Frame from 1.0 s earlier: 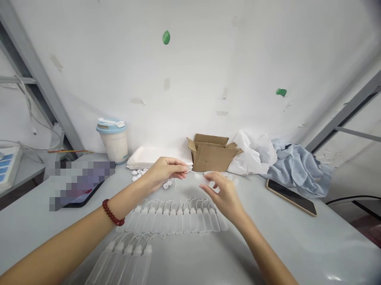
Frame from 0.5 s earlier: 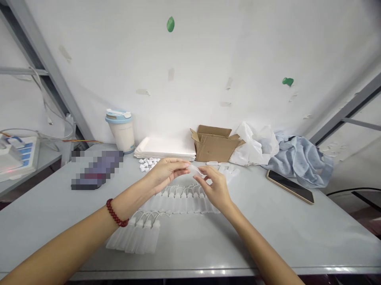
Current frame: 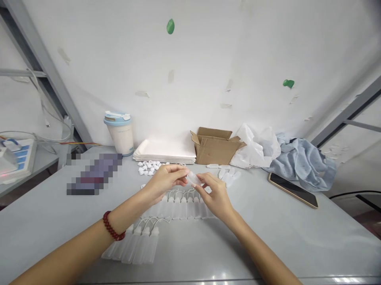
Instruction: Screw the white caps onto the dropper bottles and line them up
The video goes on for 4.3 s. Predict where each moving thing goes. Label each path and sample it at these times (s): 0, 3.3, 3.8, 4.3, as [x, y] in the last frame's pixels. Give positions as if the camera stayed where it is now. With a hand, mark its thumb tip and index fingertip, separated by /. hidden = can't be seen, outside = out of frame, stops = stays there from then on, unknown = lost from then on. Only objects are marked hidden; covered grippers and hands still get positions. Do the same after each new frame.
translucent dropper bottle: [194, 179] [201, 184] stops
white tethered cap: [188, 173] [197, 179] [199, 176] [201, 177]
right hand: [195, 183]/[193, 180] [200, 186]/[196, 175] [203, 184]/[199, 172] [201, 187]/[199, 176]

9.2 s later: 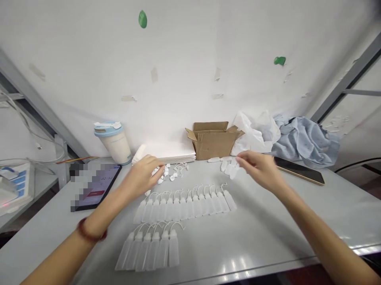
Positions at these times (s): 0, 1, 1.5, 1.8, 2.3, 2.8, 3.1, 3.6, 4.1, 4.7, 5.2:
translucent dropper bottle: [235, 170] [235, 176] [231, 173] [181, 192] [186, 192] [187, 194] [185, 195] [186, 195] [185, 193] [189, 200] [187, 264]
white tethered cap: hidden [160, 169] [165, 176] [171, 183] [177, 187] [181, 189] [182, 187] [184, 187] [184, 184] [188, 188] [187, 202]
left hand: [167, 168]/[170, 167] [159, 168]/[160, 170] [165, 178]/[166, 178] [169, 183]/[169, 185] [173, 187]/[178, 187] [175, 188]/[181, 190] [175, 190]/[183, 190] [173, 191]/[185, 189] [173, 188]/[178, 181] [188, 208]/[191, 194] [191, 276]/[199, 252]
right hand: [235, 162]/[234, 162] [240, 177]/[232, 173] [232, 179]/[232, 177] [186, 200]/[183, 196] [189, 198]/[185, 195] [188, 201]/[183, 187] [186, 202]/[180, 180] [186, 201]/[183, 186] [184, 195]/[183, 185] [194, 188]/[189, 190] [217, 160]/[209, 175]

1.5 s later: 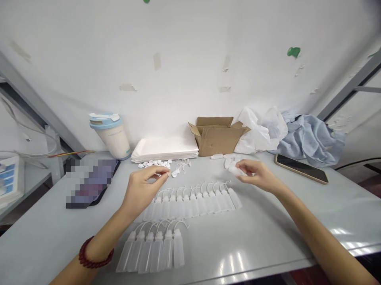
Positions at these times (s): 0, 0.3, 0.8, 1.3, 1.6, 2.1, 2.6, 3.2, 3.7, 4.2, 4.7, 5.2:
translucent dropper bottle: [236, 170] [186, 189] [190, 190] [191, 192] [190, 192] [191, 193] [190, 190] [194, 198] [194, 264] [189, 258] stops
white tethered cap: [167, 172] [174, 179] [181, 183] [185, 186] [186, 183] [188, 184] [188, 181] [192, 185] [191, 200] [189, 217] [188, 236] [188, 236]
left hand: [168, 174]/[169, 174] [172, 180]/[172, 182] [177, 184]/[182, 185] [180, 186]/[186, 188] [180, 188]/[189, 188] [177, 189]/[191, 186] [177, 186]/[183, 178] [194, 207]/[198, 192] [198, 278]/[206, 253] [190, 274]/[195, 243] [180, 256]/[191, 233] [175, 170]/[178, 172]
right hand: [238, 176]/[237, 174] [191, 198]/[188, 194] [194, 196]/[189, 192] [193, 199]/[188, 184] [191, 200]/[185, 177] [191, 199]/[187, 183] [190, 193]/[188, 182] [200, 185]/[194, 187] [225, 157]/[216, 172] [229, 151]/[221, 167] [233, 148]/[228, 162] [234, 161]/[229, 160]

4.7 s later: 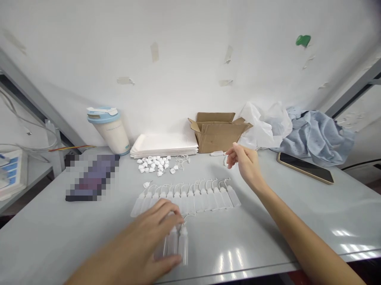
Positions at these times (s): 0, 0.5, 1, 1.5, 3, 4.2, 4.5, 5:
translucent dropper bottle: hidden [232, 165] [233, 163] [233, 166] [232, 163] [202, 217] [203, 214] [200, 225]
white tethered cap: hidden hidden [181, 157] [172, 149] [160, 161] [197, 210] [199, 205] [194, 215]
left hand: [175, 250]/[186, 228] [174, 166]/[176, 168] [178, 158]/[181, 159] [172, 149]/[175, 148] [162, 161]/[166, 164] [198, 215]/[204, 215] [201, 216]/[202, 213] [197, 219]/[196, 230]
right hand: [233, 144]/[227, 158] [234, 157]/[229, 156] [241, 162]/[231, 159] [234, 163]/[229, 163] [229, 167]/[227, 161] [202, 221]/[198, 208] [200, 220]/[201, 210] [200, 230]/[193, 218]

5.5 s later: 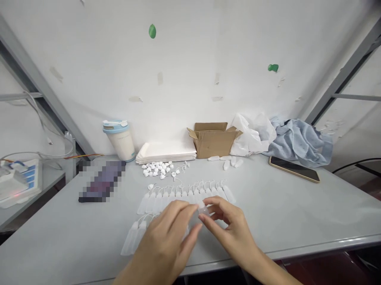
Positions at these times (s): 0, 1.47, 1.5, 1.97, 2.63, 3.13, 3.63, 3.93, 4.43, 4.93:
translucent dropper bottle: [204, 212] [198, 244] [197, 241] [193, 240] [193, 243] [192, 240] stops
white tethered cap: [199, 208] [198, 227] [196, 226] [191, 224] stops
left hand: [193, 222]/[199, 208] [190, 255]/[197, 239] [190, 253]/[197, 238] [190, 256]/[190, 235] [187, 264]/[185, 239] [191, 246]/[177, 236] [174, 179]/[172, 184] [173, 178]/[170, 183] [177, 171]/[172, 178] [180, 171]/[176, 175]
right hand: [202, 216]/[201, 207] [203, 233]/[202, 235] [204, 235]/[202, 234] [200, 239]/[198, 235] [199, 263]/[200, 241] [204, 253]/[204, 240] [226, 167]/[226, 169] [232, 163]/[229, 164] [231, 168]/[222, 164] [232, 167]/[224, 165]

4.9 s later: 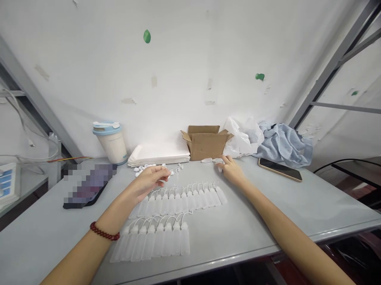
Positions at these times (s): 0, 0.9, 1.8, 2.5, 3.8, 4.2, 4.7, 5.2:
translucent dropper bottle: [219, 166] [193, 185] [192, 195] [191, 198] [194, 240] [193, 238] [191, 241] [196, 242]
white tethered cap: [170, 173] [184, 184] [186, 191] [189, 187] hidden hidden hidden [194, 226]
left hand: [173, 172]/[169, 177] [185, 183]/[186, 185] [187, 192]/[192, 189] [183, 198]/[187, 190] [189, 251]/[200, 229] [190, 248]/[198, 230] [188, 251]/[197, 234] [175, 172]/[176, 176]
right hand: [224, 168]/[216, 167] [193, 191]/[187, 183] [190, 200]/[182, 190] [195, 199]/[182, 192] [236, 164]/[231, 172] [229, 165]/[225, 175] [229, 163]/[225, 174] [218, 162]/[216, 166]

